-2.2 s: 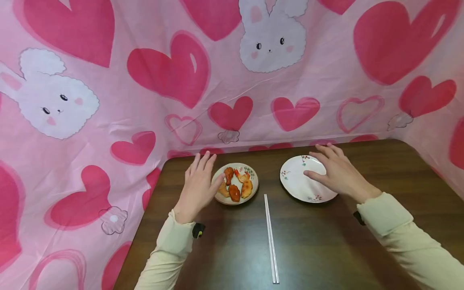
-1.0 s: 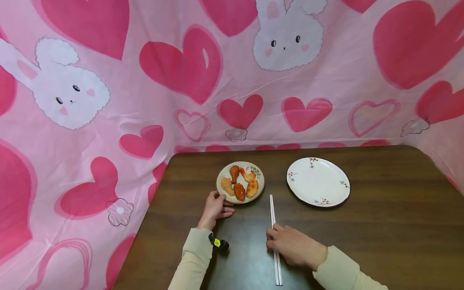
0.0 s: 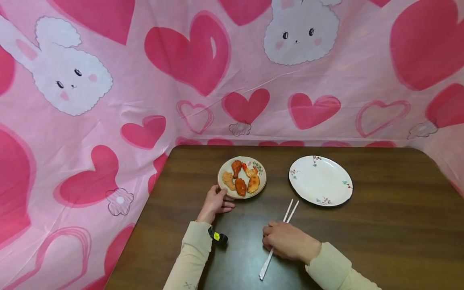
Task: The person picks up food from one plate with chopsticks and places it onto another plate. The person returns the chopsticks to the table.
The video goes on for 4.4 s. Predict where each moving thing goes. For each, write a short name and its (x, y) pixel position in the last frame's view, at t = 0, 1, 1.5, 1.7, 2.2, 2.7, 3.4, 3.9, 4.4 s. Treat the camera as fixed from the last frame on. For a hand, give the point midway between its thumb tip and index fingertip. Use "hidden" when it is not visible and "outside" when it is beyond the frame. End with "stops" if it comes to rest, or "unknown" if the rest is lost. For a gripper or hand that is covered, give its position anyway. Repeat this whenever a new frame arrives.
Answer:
pair of white chopsticks: (277, 239) (284, 216) (285, 213) (286, 213) (289, 214) (295, 221) (291, 217) (290, 217) (289, 200)
right hand: (271, 254) (281, 221) (283, 215) (284, 215) (288, 215) (288, 222) (282, 221) (280, 219) (280, 201)

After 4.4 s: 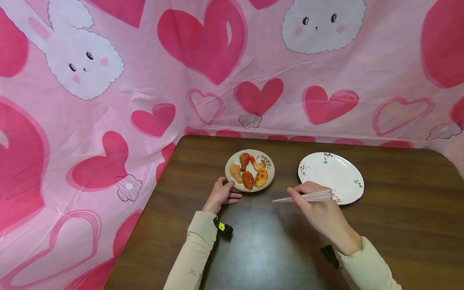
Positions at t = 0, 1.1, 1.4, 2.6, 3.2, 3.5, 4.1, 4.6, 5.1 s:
pair of white chopsticks: (301, 197) (275, 161) (273, 159) (272, 164) (275, 164) (276, 164) (282, 164) (303, 164) (327, 165)
fried shrimp with red tail: (258, 166) (258, 166) (258, 166) (259, 165) (260, 163) (261, 163) (265, 160) (283, 155) (304, 155)
right hand: (290, 197) (268, 157) (265, 156) (264, 163) (267, 162) (267, 163) (274, 163) (294, 161) (319, 160)

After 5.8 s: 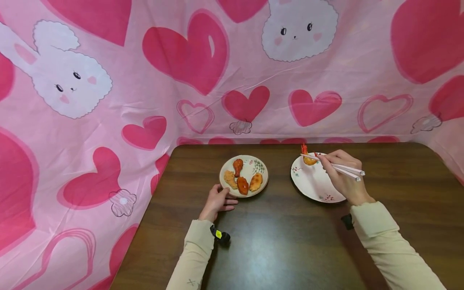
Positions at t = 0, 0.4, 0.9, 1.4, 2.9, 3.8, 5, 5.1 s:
pair of white chopsticks: (331, 164) (333, 165) (331, 165) (329, 165) (332, 163) (314, 162) (264, 183) (262, 183)
right hand: (323, 160) (326, 161) (324, 161) (322, 160) (325, 157) (306, 157) (256, 180) (253, 180)

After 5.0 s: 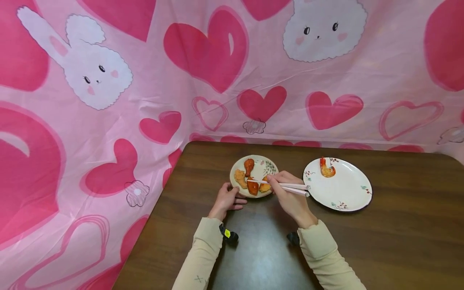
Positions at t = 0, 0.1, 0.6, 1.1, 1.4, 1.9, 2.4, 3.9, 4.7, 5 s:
pair of white chopsticks: (276, 185) (274, 185) (267, 186) (263, 186) (260, 185) (261, 185) (267, 185) (270, 188) (272, 187) (273, 186)
right hand: (268, 181) (265, 181) (259, 182) (256, 181) (252, 181) (254, 181) (261, 180) (263, 183) (266, 181) (268, 182)

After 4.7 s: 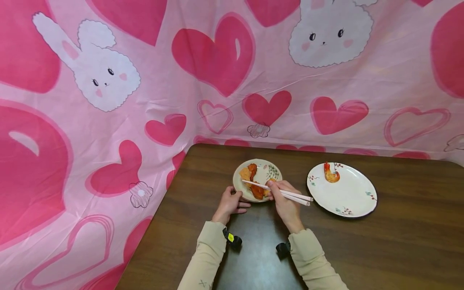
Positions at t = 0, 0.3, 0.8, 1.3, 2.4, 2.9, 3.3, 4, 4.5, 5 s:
pair of white chopsticks: (276, 190) (277, 190) (282, 188) (293, 187) (326, 187) (346, 189) (368, 193) (394, 200) (396, 202) (390, 203)
pale golden fried chicken piece: (245, 175) (247, 173) (252, 169) (259, 165) (288, 160) (306, 158) (326, 159) (349, 164) (352, 167) (351, 174)
right hand: (270, 185) (272, 185) (279, 184) (288, 181) (324, 181) (343, 179) (366, 183) (393, 189) (394, 190) (390, 193)

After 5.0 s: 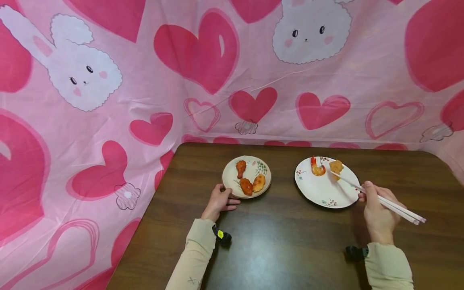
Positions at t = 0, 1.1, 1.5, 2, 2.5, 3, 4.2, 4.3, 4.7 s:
pair of white chopsticks: (371, 193) (359, 190) (352, 190) (351, 187) (351, 186) (354, 186) stops
right hand: (370, 184) (355, 184) (347, 185) (346, 182) (349, 180) (352, 180) stops

